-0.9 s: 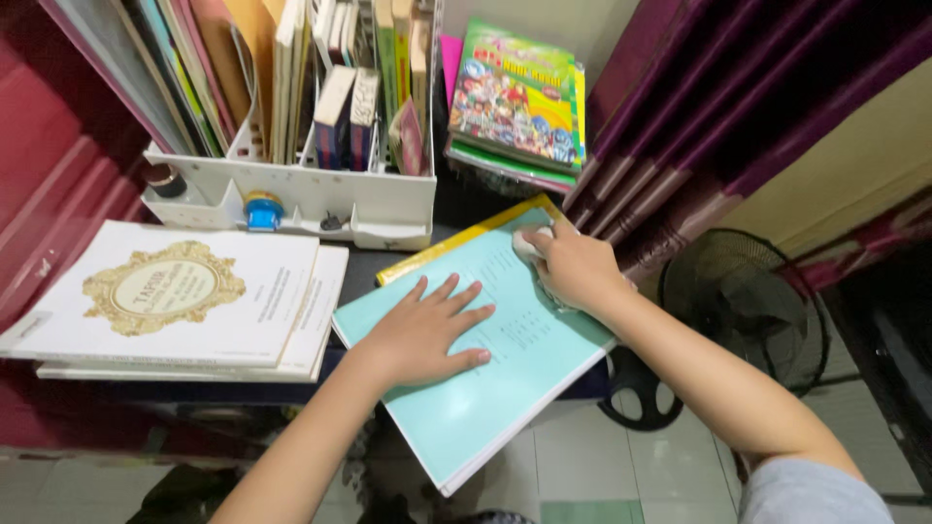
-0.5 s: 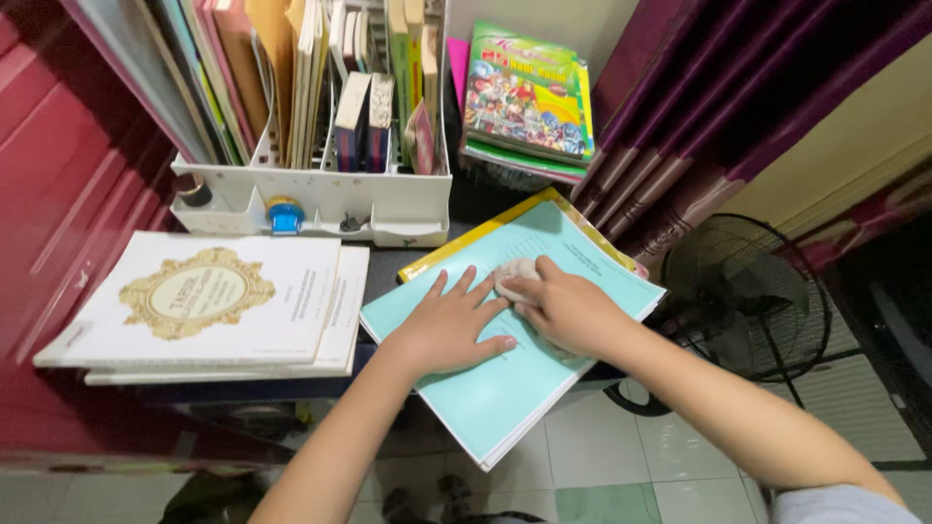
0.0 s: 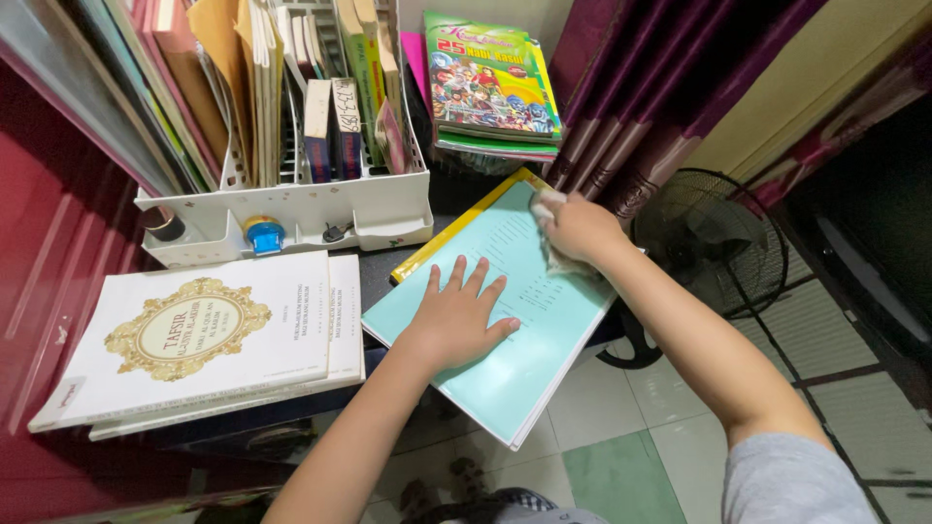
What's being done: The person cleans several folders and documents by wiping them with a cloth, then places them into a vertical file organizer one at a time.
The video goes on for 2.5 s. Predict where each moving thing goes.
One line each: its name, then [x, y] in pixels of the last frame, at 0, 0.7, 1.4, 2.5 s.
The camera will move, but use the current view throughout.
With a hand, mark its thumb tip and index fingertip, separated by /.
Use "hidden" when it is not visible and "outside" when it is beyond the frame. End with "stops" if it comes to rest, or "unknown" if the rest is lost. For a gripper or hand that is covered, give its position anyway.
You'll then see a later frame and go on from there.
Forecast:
white wiping cloth: [552, 223] [572, 267] [581, 279] [569, 291]
left hand: [515, 324]/[502, 276] [514, 324]/[501, 274] [519, 330]/[505, 274] [488, 349]/[455, 282]
right hand: [542, 229]/[539, 215] [564, 260]/[566, 245] [578, 280]/[574, 262] [562, 301]/[549, 281]

